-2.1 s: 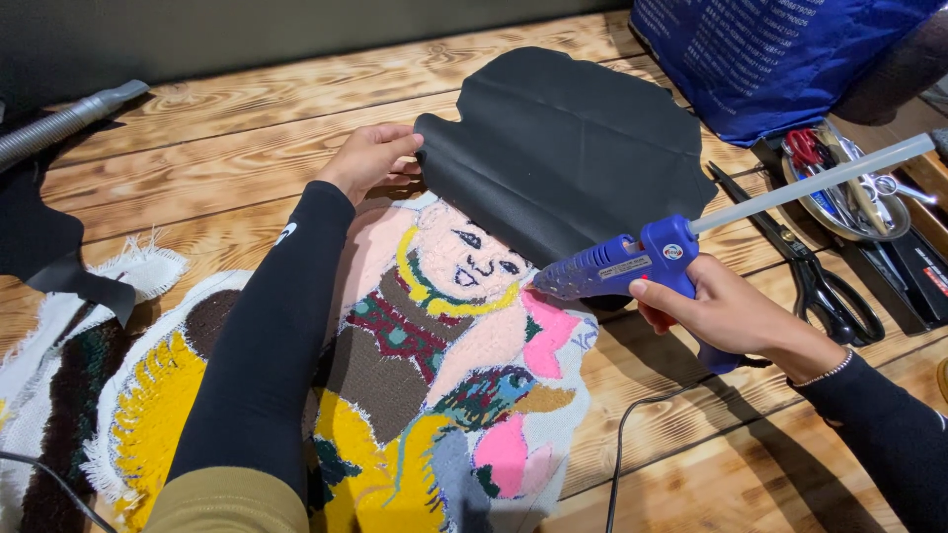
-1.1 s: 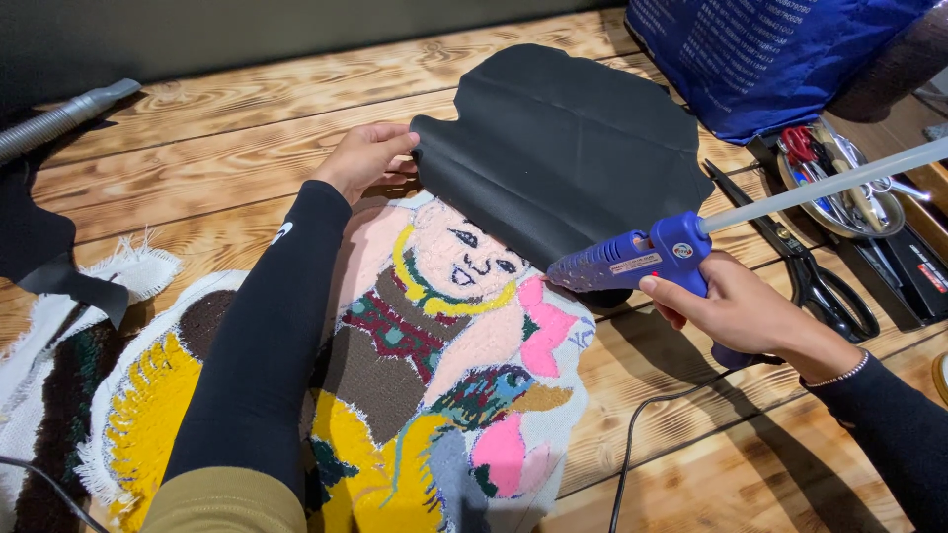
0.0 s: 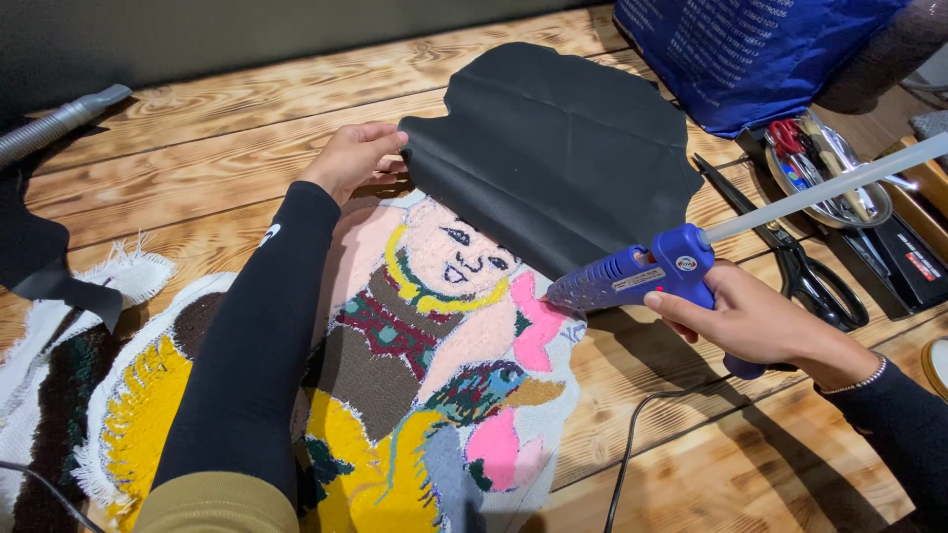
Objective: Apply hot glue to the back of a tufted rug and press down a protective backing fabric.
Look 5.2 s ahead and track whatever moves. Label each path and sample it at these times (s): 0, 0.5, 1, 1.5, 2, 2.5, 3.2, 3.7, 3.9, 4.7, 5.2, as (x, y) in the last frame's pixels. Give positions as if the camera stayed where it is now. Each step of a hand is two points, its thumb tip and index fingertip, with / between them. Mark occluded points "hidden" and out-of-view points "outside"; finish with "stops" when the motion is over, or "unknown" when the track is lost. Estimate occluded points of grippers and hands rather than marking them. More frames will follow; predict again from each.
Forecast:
blue hot glue gun: (655, 274) (679, 286) (680, 298) (694, 293) (682, 305) (662, 316) (646, 320) (645, 310) (644, 300) (632, 277) (642, 280)
left hand: (403, 137)/(407, 135) (405, 139)/(410, 136) (404, 142)/(408, 138) (403, 141)/(408, 141) (399, 143)/(407, 141) (398, 142)/(406, 140) (396, 135)/(384, 124) (403, 122)/(382, 100) (423, 131)/(404, 105) (438, 155)/(423, 129) (442, 160)/(427, 134)
right hand: (644, 303)/(687, 331) (671, 317)/(706, 341) (672, 329)/(699, 336) (690, 325)/(683, 331) (674, 334)/(698, 358) (658, 346)/(656, 341) (640, 355)/(624, 329) (641, 342)/(628, 323) (644, 338)/(654, 338) (629, 305)/(652, 331) (638, 310)/(668, 333)

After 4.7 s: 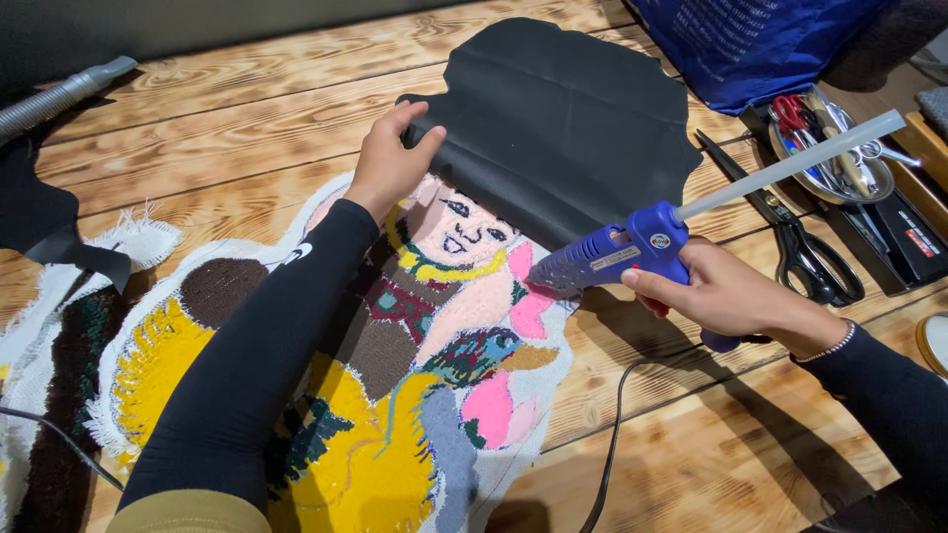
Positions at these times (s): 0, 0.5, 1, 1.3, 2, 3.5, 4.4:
blue hot glue gun: (631, 253) (641, 256) (643, 278) (638, 261) (584, 237) (605, 291) (641, 187)
left hand: (441, 131)/(426, 106) (445, 136)/(430, 111) (439, 135)/(425, 109) (414, 137)/(397, 108) (356, 185)/(345, 170) (379, 177)/(361, 161) (622, 411)/(592, 358)
right hand: (628, 281)/(650, 307) (636, 286)/(666, 309) (636, 312)/(673, 332) (631, 295)/(650, 317) (579, 267)/(577, 282) (603, 325)/(621, 337) (634, 214)/(608, 231)

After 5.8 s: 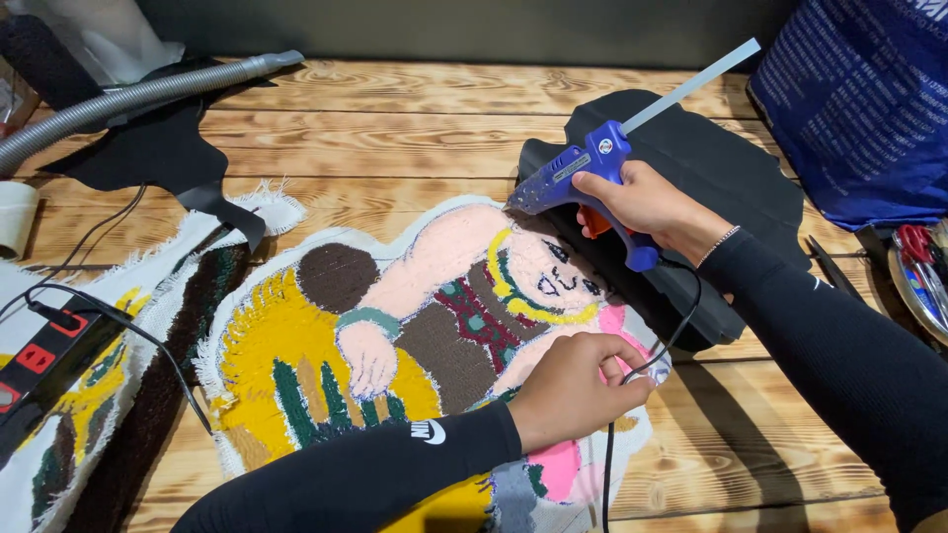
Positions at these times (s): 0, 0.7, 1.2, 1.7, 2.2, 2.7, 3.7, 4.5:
blue hot glue gun: (584, 169) (562, 162) (546, 158) (549, 159) (568, 163) (543, 168) (559, 188) (597, 232)
left hand: (647, 386)/(637, 377) (606, 353)/(605, 347) (599, 353)/(598, 343) (603, 354)/(601, 345) (612, 353)/(612, 345) (616, 356)/(614, 349) (625, 364)/(627, 354) (661, 420)/(656, 409)
right hand: (576, 178)/(576, 201) (553, 175)/(556, 199) (538, 173)/(543, 196) (540, 173)/(546, 199) (560, 179)/(569, 203) (535, 183)/(549, 208) (552, 207)/(568, 228) (589, 251)/(608, 274)

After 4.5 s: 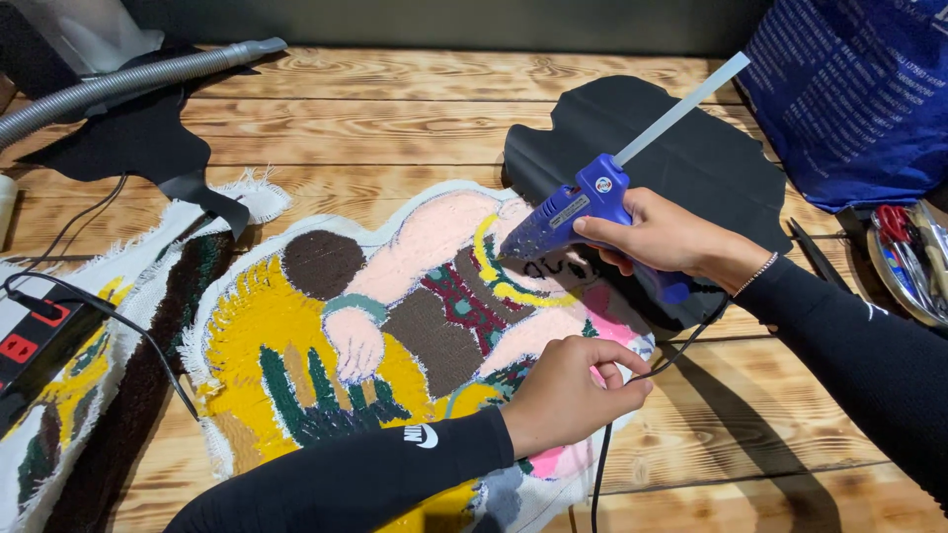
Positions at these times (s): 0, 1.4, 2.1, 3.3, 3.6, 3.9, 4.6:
blue hot glue gun: (584, 209) (638, 254) (687, 311) (726, 352) (691, 373) (465, 408) (311, 442)
left hand: (645, 388)/(641, 379) (686, 431)/(682, 418) (707, 493)/(694, 473) (710, 411)/(698, 404) (679, 407)/(673, 404) (496, 487)/(501, 429) (285, 476)/(308, 452)
right hand: (576, 228)/(595, 250) (633, 277)/(650, 305) (683, 337)/(712, 372) (761, 373)/(704, 375) (705, 412)/(645, 394) (488, 466)/(484, 349) (769, 273)/(794, 285)

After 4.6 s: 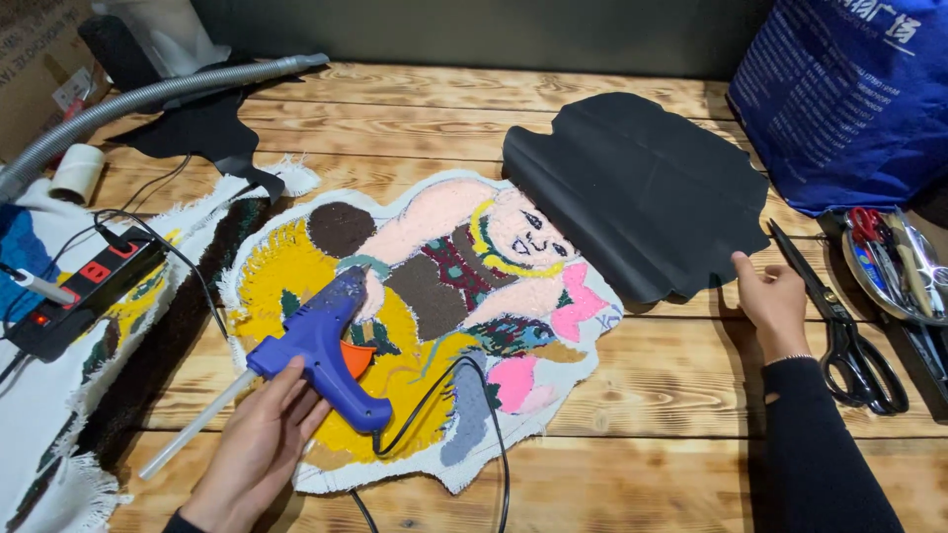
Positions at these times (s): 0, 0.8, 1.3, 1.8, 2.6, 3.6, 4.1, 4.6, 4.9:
blue hot glue gun: (314, 339) (336, 335) (336, 335) (336, 335) hidden hidden hidden hidden hidden
black backing fabric sheet: (641, 190) (629, 183) (665, 182) (514, 191) (402, 318) (404, 313) (400, 304) stops
left hand: (292, 365)/(312, 357) (447, 126)/(446, 125) (496, 95)/(492, 108) (350, 46)/(358, 78) (239, 274)/(196, 197) (250, 293)/(229, 192) (199, 224)/(176, 184) (366, 197)/(351, 156) (431, 181)/(429, 148)
right hand: (738, 255)/(765, 270) (717, 230)/(740, 233) (767, 186)/(752, 133) (576, 364)/(554, 347) (557, 252)/(558, 219) (533, 260)/(536, 220) (509, 207)/(525, 173) (465, 200)/(481, 169) (450, 208)/(475, 173)

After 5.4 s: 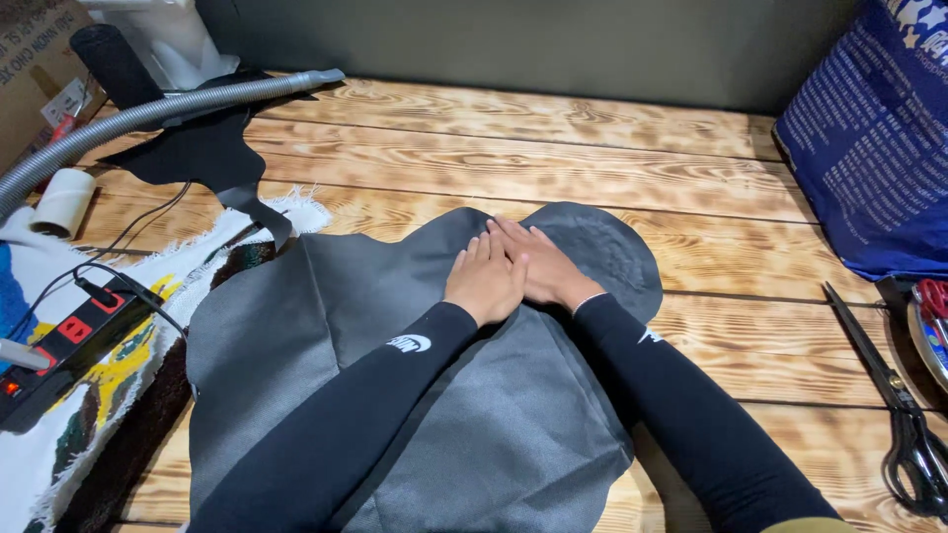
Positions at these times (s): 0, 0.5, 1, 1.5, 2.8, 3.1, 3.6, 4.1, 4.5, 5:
left hand: (522, 257)/(492, 231) (506, 245)/(468, 215) (498, 237)/(460, 211) (539, 348)/(529, 302) (600, 450)/(570, 325) (585, 453)/(556, 314) (560, 448)/(531, 315) (562, 435)/(536, 323) (522, 271)/(505, 236) (512, 241)/(466, 208)
right hand: (493, 262)/(490, 220) (520, 253)/(523, 218) (530, 271)/(536, 233) (539, 279)/(542, 242) (578, 365)/(581, 318) (586, 379)/(588, 330) (568, 355)/(563, 309) (507, 274)/(498, 240) (525, 262)/(520, 230) (553, 253)/(566, 219)

